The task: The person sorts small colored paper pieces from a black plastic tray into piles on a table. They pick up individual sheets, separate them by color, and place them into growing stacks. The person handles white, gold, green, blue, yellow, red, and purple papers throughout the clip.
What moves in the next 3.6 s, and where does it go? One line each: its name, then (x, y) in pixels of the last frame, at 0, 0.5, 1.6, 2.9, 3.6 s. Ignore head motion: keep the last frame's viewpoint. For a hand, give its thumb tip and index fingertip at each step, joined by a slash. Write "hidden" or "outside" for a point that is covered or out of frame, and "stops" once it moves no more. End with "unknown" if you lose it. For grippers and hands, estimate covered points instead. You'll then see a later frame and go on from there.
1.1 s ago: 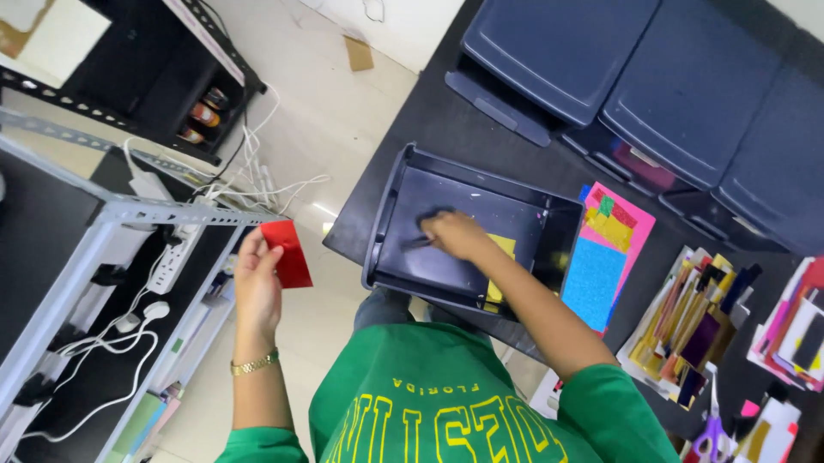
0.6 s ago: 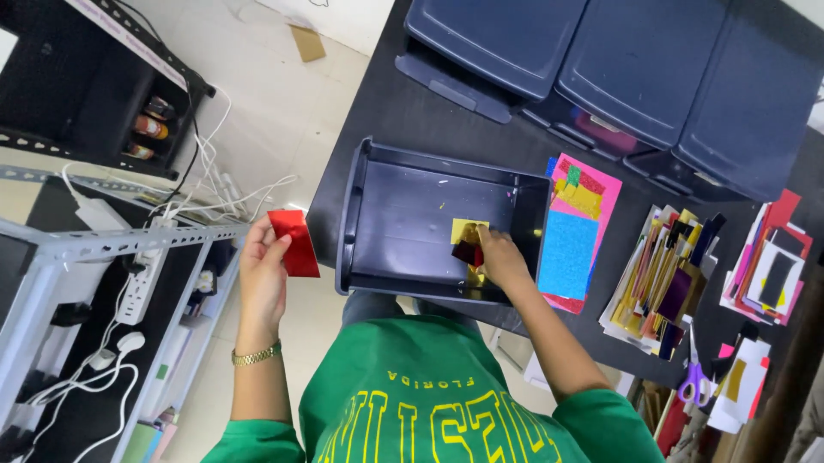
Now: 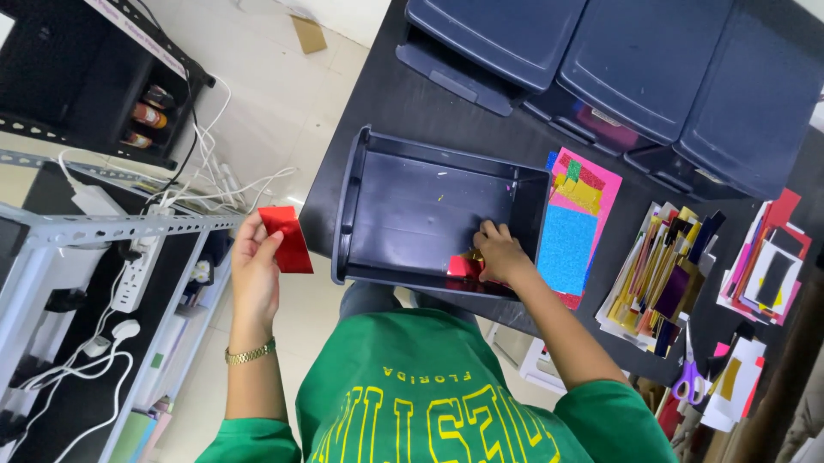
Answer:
black plastic tray: (442, 215) (442, 215) (442, 215) (442, 215) (410, 202)
red foil sheet: (286, 239) (286, 242) (631, 282) (702, 288) (721, 306)
small red and gold foil scraps: (465, 265) (466, 265) (612, 297) hidden hidden
left hand: (276, 234)/(270, 208) (277, 236)/(269, 211) (613, 296)/(616, 287) (580, 237)/(599, 222) (343, 203)/(335, 202)
right hand: (481, 281)/(478, 244) (482, 274)/(479, 251) (607, 299)/(621, 282) (694, 301)/(697, 303) (645, 342)/(646, 339)

